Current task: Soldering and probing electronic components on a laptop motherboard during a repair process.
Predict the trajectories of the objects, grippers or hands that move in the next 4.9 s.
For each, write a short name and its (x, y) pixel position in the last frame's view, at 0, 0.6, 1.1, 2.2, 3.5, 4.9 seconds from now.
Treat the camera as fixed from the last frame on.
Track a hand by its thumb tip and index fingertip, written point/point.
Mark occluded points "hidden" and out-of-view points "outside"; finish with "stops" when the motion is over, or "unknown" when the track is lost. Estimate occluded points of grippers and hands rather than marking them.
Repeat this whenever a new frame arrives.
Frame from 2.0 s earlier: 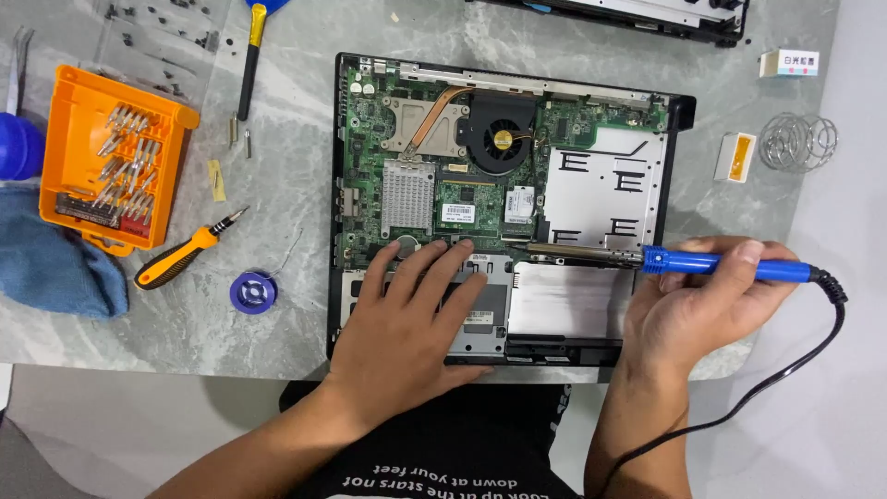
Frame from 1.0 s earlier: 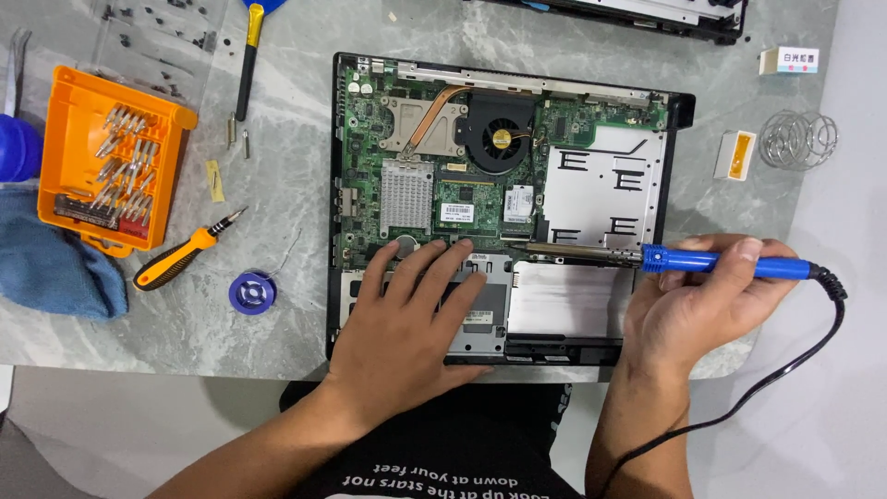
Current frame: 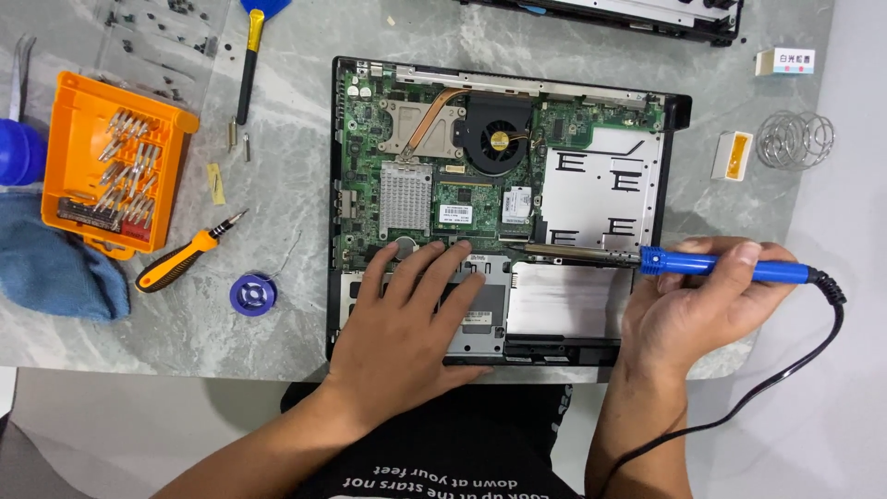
blue soldering iron: (676, 262) (675, 261) (676, 262) (677, 264) (687, 307) (682, 303)
right hand: (752, 244)/(733, 262) (748, 242)/(737, 262) (751, 244)/(737, 263) (751, 244)/(739, 263) (762, 303)/(764, 311) (752, 304)/(754, 308)

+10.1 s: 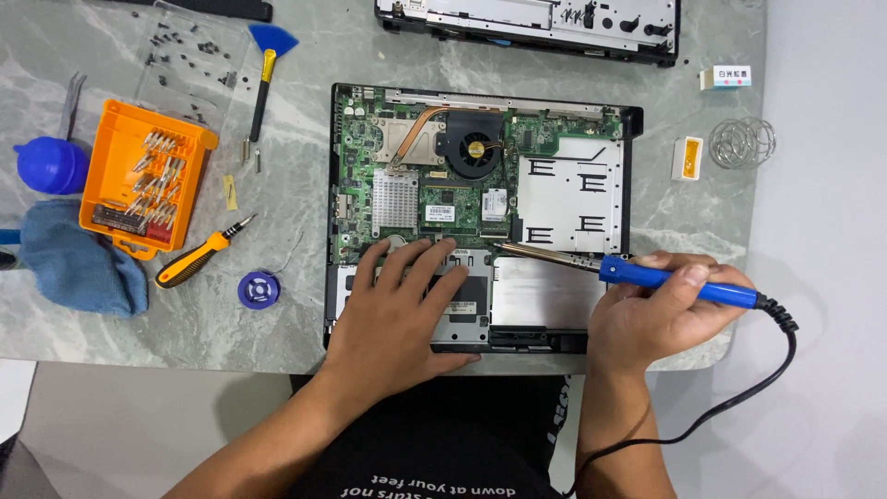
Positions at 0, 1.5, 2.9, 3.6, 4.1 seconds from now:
right hand: (701, 267)/(702, 275) (695, 260)/(702, 271) (692, 253)/(710, 262) stops

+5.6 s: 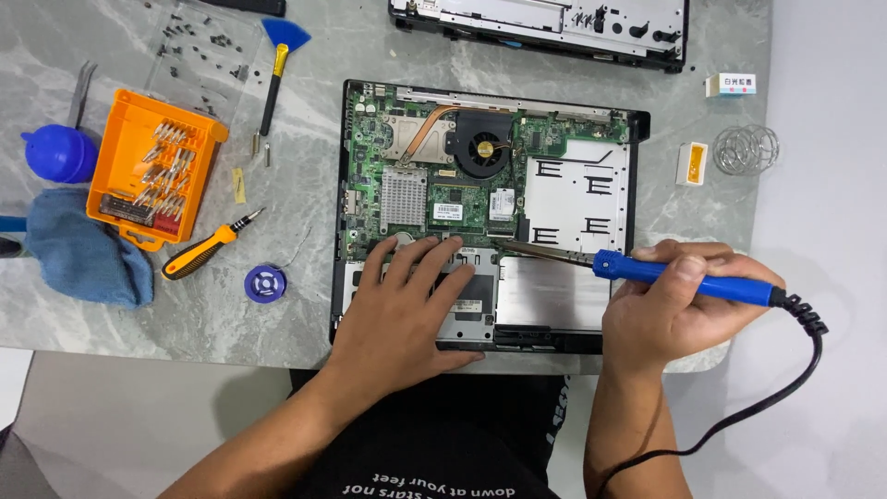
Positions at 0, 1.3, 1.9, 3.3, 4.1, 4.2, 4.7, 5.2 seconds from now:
blue soldering iron: (639, 270) (627, 282) (613, 281) (626, 278) (632, 280) (633, 282) (615, 291) (593, 294)
left hand: (479, 357)/(468, 270) (481, 356)/(468, 270) (479, 358)/(465, 271) (380, 349)/(345, 296) stops
right hand: (701, 254)/(715, 264) (687, 268)/(701, 277) (665, 262)/(685, 276) (687, 266)/(704, 276) (691, 269)/(697, 284) (694, 271)/(701, 286) (671, 285)/(690, 297) (630, 287)/(666, 298)

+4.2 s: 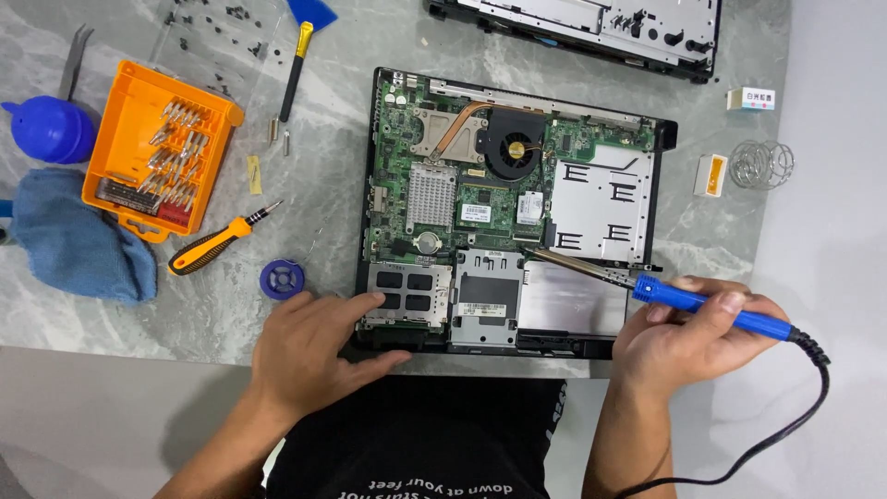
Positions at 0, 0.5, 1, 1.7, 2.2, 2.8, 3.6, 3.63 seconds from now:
blue soldering iron: (671, 297) (667, 309) (655, 314) (675, 290) (675, 287) stops
right hand: (739, 290)/(739, 304) (734, 309)/(745, 319) (703, 312)/(729, 322) (744, 281)/(751, 295) (745, 279)/(738, 295) (746, 277)/(740, 292) stops

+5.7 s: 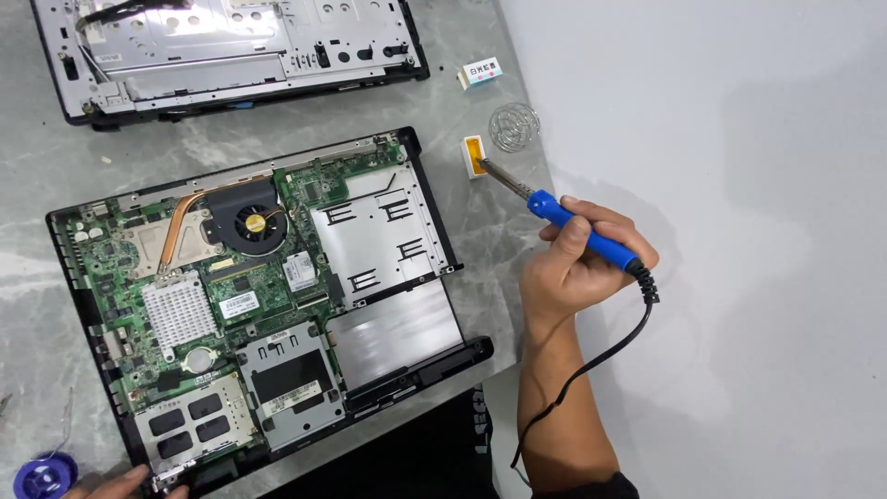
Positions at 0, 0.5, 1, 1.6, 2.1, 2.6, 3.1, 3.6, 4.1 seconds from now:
blue soldering iron: (560, 216) (566, 219) (560, 215) (558, 214) (589, 228) (472, 297) (420, 284) stops
right hand: (587, 219)/(602, 228) (592, 220)/(614, 232) (584, 213)/(608, 222) (582, 209)/(606, 218) (651, 235)/(658, 243) (528, 291)/(506, 286) (457, 258)/(463, 259) stops

